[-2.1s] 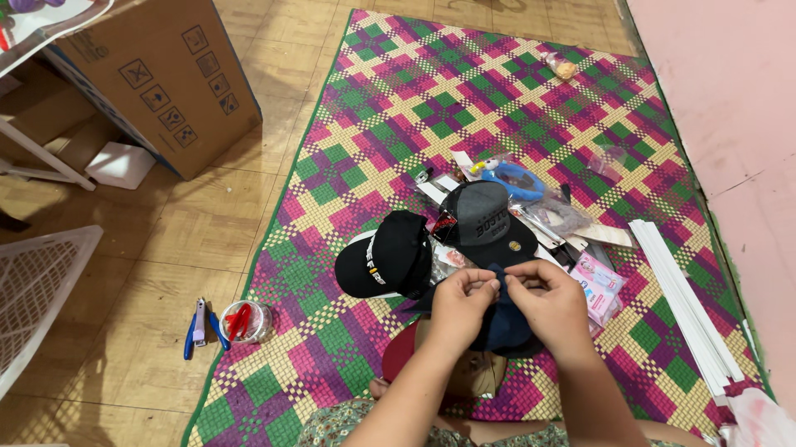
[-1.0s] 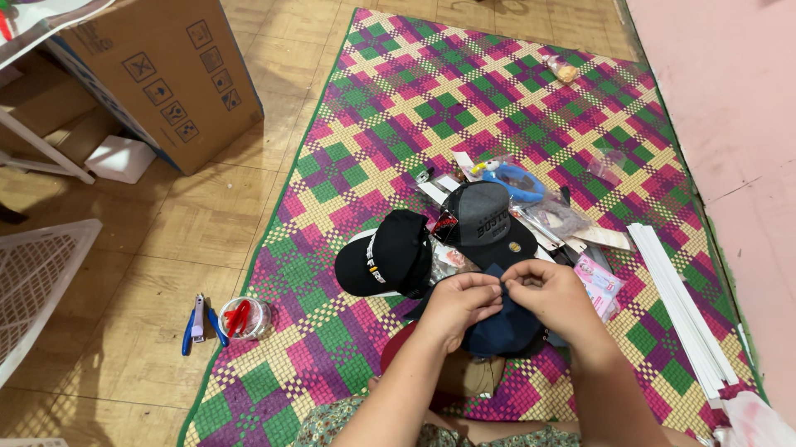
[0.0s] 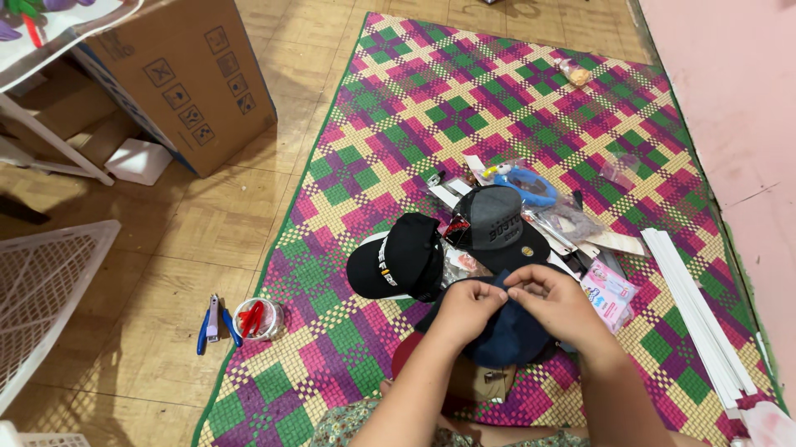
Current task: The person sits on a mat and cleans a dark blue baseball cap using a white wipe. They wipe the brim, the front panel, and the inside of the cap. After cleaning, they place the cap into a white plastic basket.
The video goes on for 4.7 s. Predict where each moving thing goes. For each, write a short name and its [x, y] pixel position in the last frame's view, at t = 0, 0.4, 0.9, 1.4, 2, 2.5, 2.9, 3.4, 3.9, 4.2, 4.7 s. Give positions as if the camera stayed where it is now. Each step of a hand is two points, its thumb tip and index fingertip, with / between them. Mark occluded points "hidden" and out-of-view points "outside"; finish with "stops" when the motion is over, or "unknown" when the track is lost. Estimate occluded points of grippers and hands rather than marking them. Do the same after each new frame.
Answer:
dark blue baseball cap: [507, 328] [509, 330] [505, 321] [497, 323] [502, 331] [524, 301] [541, 298] [521, 294] [522, 287] [539, 283] [538, 285]
pink wet wipes pack: [609, 292] [609, 292] [609, 292] [609, 292] [609, 292] [609, 292] [609, 292] [609, 292] [610, 278] [605, 287] [633, 332]
left hand: [504, 295]/[504, 300] [505, 294]/[504, 303] [502, 277]/[495, 283] [492, 272]/[485, 285] [491, 283]/[492, 282] [503, 259]/[511, 263] [521, 260]/[533, 264] [479, 246]/[479, 243] [472, 249]/[461, 238] [540, 294]/[532, 255] [541, 301]/[531, 260]
right hand: [513, 292]/[508, 284] [511, 303]/[508, 285] [510, 298]/[514, 278] [505, 297]/[512, 277] [505, 297]/[503, 276] [563, 272]/[550, 258] [583, 289]/[576, 272] [629, 264]/[620, 255] [609, 291]/[621, 294] [602, 298]/[597, 297] [626, 334]/[623, 327]

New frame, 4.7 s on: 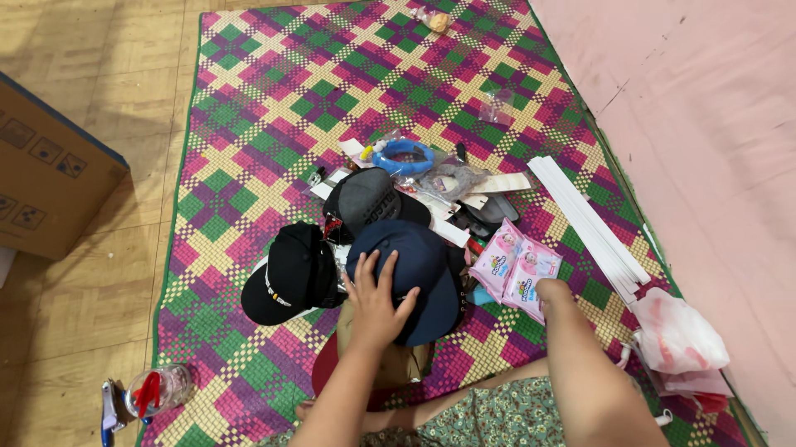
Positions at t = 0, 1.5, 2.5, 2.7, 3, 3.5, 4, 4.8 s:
white wipe: hidden hidden hidden hidden hidden [508, 256] [533, 249] [516, 265]
pink wet wipes pack: [532, 277] [570, 258] stops
pink wet wipes pack: [496, 260] [535, 247] [515, 250] [513, 253] [510, 254] [516, 251] [504, 259] [498, 266]
left hand: [415, 291]/[393, 253] [495, 279]/[480, 248] [469, 228]/[464, 238] [482, 233]/[458, 235] [492, 244]/[470, 241] [513, 278]/[476, 229] [496, 287]/[468, 244] [494, 277]/[467, 248]
right hand: [530, 279]/[528, 271] [508, 252]/[510, 236] [507, 269]/[508, 267] [501, 259]/[501, 257] [498, 263]/[503, 259] [512, 253]/[508, 255] [573, 233]/[570, 229] [506, 283]/[511, 279]

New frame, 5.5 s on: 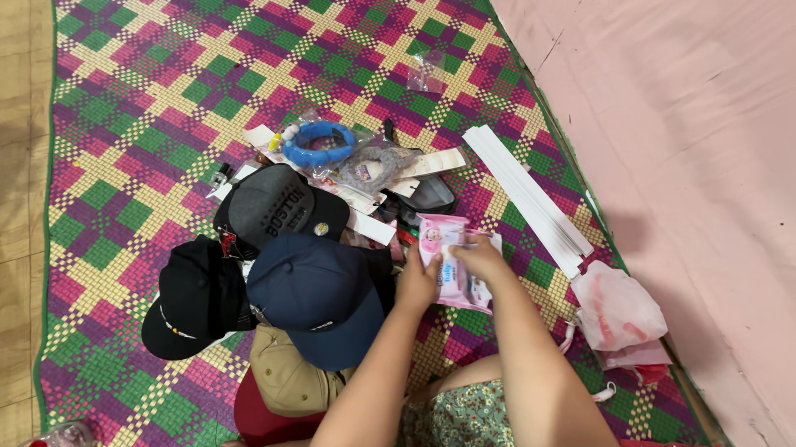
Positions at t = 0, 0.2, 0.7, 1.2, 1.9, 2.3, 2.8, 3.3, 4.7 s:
dark blue baseball cap: [313, 293] [313, 293] [313, 293] [313, 293] [313, 293] [313, 293] [313, 293] [328, 315] [236, 350]
white wipe: [493, 246] [492, 281] [510, 242] [434, 239] [360, 293] [312, 324] [414, 287] [408, 276] [307, 287]
pink wet wipes pack: [444, 260] [465, 265] [486, 302] [509, 274] stops
left hand: [439, 259]/[419, 242] [466, 273]/[440, 248] [493, 284]/[485, 262] [461, 260]/[462, 252] [337, 308]/[344, 320] [300, 326]/[309, 314] [247, 304]/[249, 293] [259, 315]/[269, 294] [173, 345]/[187, 350]
right hand: [451, 250]/[472, 241] [470, 243]/[486, 235] [461, 245]/[457, 225] [447, 252]/[444, 240] [377, 267]/[376, 269] [319, 312]/[314, 296] [430, 257]/[423, 251] [401, 286]/[395, 257] [322, 331]/[287, 281]

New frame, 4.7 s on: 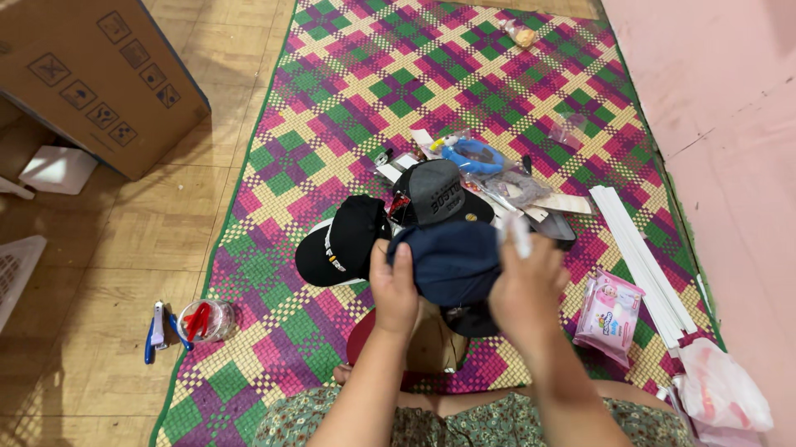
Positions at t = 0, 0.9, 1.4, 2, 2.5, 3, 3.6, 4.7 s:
dark blue baseball cap: [450, 262] [438, 266] [428, 263] [433, 262] [420, 262] [457, 278] [447, 274] [465, 273]
white wipe: [516, 236] [515, 255] [456, 256] [492, 239] [504, 252] [514, 250] [465, 249] [501, 237]
left hand: [404, 243]/[406, 252] [414, 283]/[449, 247] [410, 272]/[442, 238] [395, 258]/[429, 234] [398, 253]/[414, 254] [454, 291]/[461, 284] [456, 324]/[458, 316] [457, 314]/[461, 304]
right hand: [511, 275]/[503, 227] [528, 281]/[518, 260] [479, 283]/[461, 263] [490, 272]/[472, 238] [497, 264]/[499, 238] [531, 256]/[509, 233] [479, 267]/[463, 254] [541, 228]/[506, 219]

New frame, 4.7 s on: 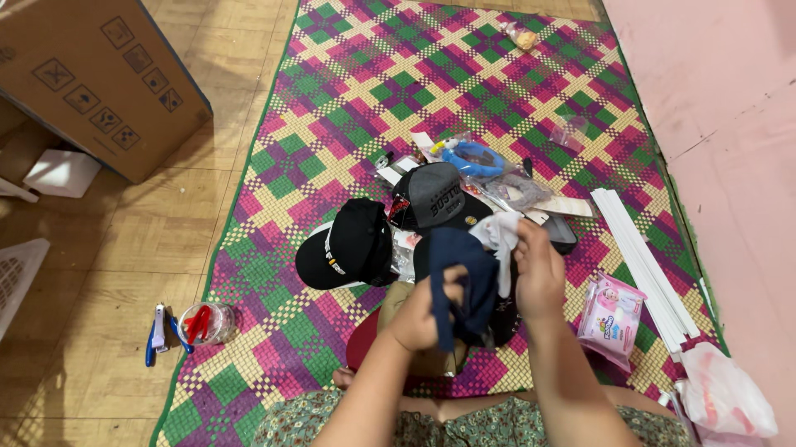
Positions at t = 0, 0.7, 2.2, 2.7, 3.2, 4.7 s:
dark blue baseball cap: [463, 276] [426, 273] [416, 228] [415, 229] [422, 233] [418, 244]
white wipe: [500, 241] [454, 237] [420, 296] [414, 289] [420, 285] [481, 270]
left hand: [455, 317]/[459, 307] [386, 256]/[410, 214] [374, 237]/[402, 221] [373, 246]/[401, 227] [384, 243]/[421, 233] [360, 239]/[395, 219]
right hand: [540, 232]/[505, 222] [459, 266]/[451, 256] [432, 306]/[433, 294] [416, 316]/[418, 309] [414, 316]/[412, 293] [475, 266]/[469, 254]

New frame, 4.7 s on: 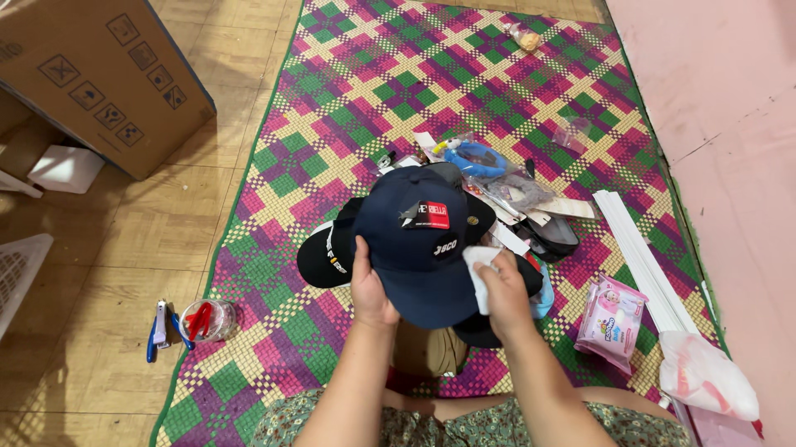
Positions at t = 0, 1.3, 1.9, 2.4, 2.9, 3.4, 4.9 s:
dark blue baseball cap: [418, 243] [429, 223] [436, 221] [425, 213] [438, 221] [430, 219] [459, 220]
white wipe: [481, 269] [463, 260] [459, 257] [441, 278] [506, 247] [459, 248] [422, 255]
left hand: [360, 238]/[395, 219] [416, 285]/[429, 252] [409, 278]/[427, 247] [396, 274]/[414, 247] [402, 275]/[422, 244] [395, 261]/[420, 243] [408, 280]/[441, 249]
right hand: [476, 265]/[469, 253] [469, 277]/[461, 259] [457, 274]/[457, 262] [441, 299]/[443, 302] [506, 256]/[504, 238] [456, 275]/[452, 268] [429, 292]/[415, 262]

